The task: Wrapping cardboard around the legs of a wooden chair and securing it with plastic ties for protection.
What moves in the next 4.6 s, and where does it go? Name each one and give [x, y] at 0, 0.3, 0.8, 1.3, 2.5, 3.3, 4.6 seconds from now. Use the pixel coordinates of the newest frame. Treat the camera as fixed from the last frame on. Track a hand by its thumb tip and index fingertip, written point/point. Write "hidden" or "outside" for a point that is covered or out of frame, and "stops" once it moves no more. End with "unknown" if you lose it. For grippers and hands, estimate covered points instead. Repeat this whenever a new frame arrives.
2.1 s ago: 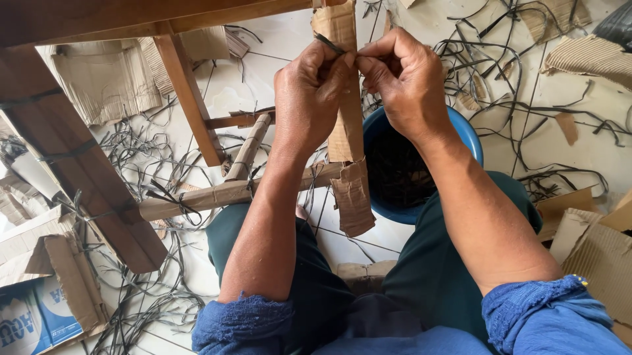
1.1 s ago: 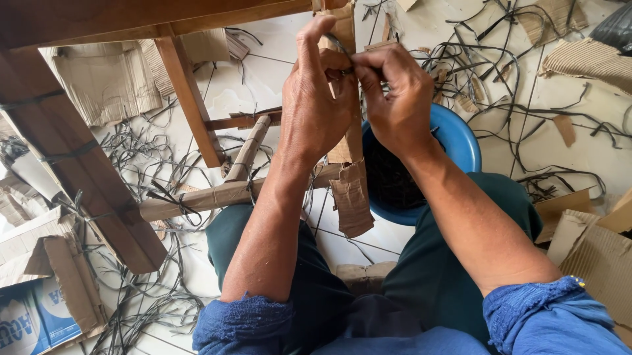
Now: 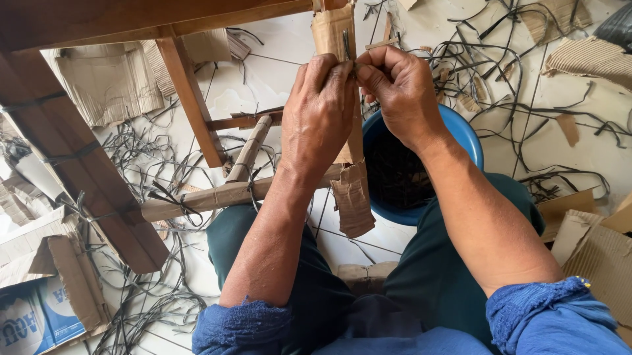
black plastic tie: [349, 55] [351, 56] [354, 57] [354, 67] [368, 75] stops
short brown cardboard piece: [353, 200] [353, 200] [353, 200] [353, 200] [353, 175] [359, 175] [352, 179]
left hand: [352, 80]/[350, 64] [349, 82]/[349, 64] [349, 75]/[344, 75] [338, 87]/[332, 79] [349, 183]/[328, 169] [347, 178]/[346, 180] [364, 185]/[343, 184]
right hand: [357, 73]/[354, 70] [357, 73]/[354, 71] [355, 73]/[359, 73] [369, 63]/[368, 70] [342, 192]/[350, 185] [336, 188]/[352, 156] [342, 197]/[335, 167]

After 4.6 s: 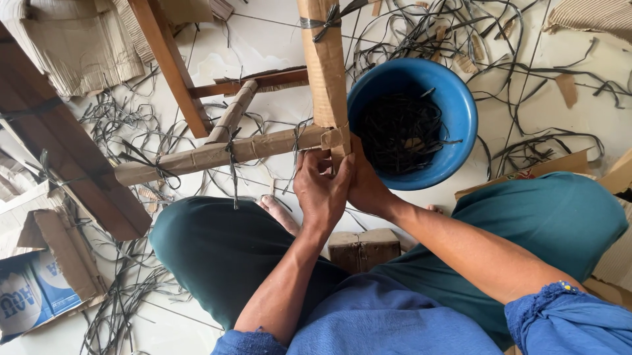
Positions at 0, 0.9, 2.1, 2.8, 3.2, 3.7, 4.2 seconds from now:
left hand: [353, 156]/[332, 156] [323, 171]/[346, 174] [354, 162]/[336, 161] [356, 163]/[338, 160] [359, 163]/[324, 152] [358, 160]/[347, 160] [355, 163]/[341, 154]
right hand: [330, 169]/[324, 138] [318, 173]/[327, 169] [325, 170]/[334, 137] [328, 168]/[334, 134] [326, 162]/[328, 144] [343, 175]/[332, 143] [391, 120]/[396, 113]

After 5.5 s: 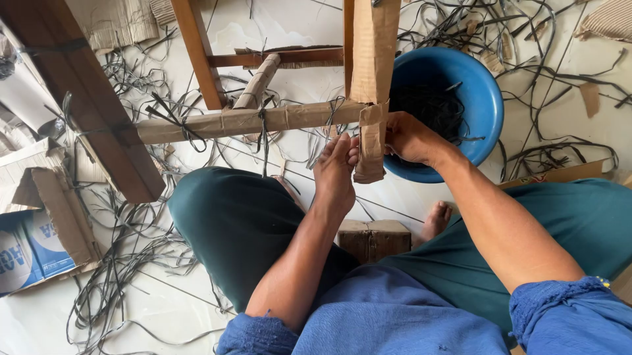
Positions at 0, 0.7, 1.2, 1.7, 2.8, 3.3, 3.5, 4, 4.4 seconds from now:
short brown cardboard piece: [370, 144] [374, 143] [372, 137] [373, 114] [376, 128] [373, 133] [373, 132] [373, 134] [368, 133]
black plastic tie: [386, 150] [386, 143] [384, 137] [412, 118] [385, 127] [369, 123] [368, 136] [373, 146] [372, 140]
left hand: [346, 134]/[346, 136] [363, 149]/[360, 130] [364, 136]/[363, 127] [390, 136]/[406, 132] [381, 128]/[385, 121] [368, 120]/[367, 112] [363, 119]/[358, 110] [365, 127]/[356, 115] [381, 154]/[370, 146]
right hand: [373, 134]/[370, 145] [380, 129]/[379, 145] [383, 139]/[381, 145] [397, 143]/[401, 149] [386, 138]/[386, 111] [379, 143]/[372, 131] [387, 142]/[371, 142] [377, 142]/[375, 150] [375, 137]/[374, 148]

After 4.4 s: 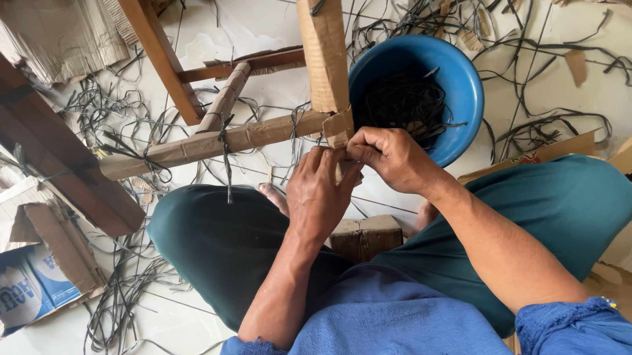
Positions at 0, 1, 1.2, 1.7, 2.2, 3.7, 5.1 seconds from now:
black plastic tie: [347, 153] [365, 144] [367, 138] [362, 144] [368, 140] [337, 140] [346, 129]
left hand: [357, 165]/[345, 159] [342, 139]/[351, 151] [341, 139]/[352, 152] [364, 149]/[358, 146] [365, 146]/[366, 143] [351, 141]/[353, 139] [347, 154]/[329, 126]
right hand: [348, 150]/[350, 160] [383, 122]/[380, 149] [384, 112]/[384, 139] [387, 103]/[385, 121] [378, 131]/[369, 141] [357, 135]/[354, 138] [352, 142]/[347, 138]

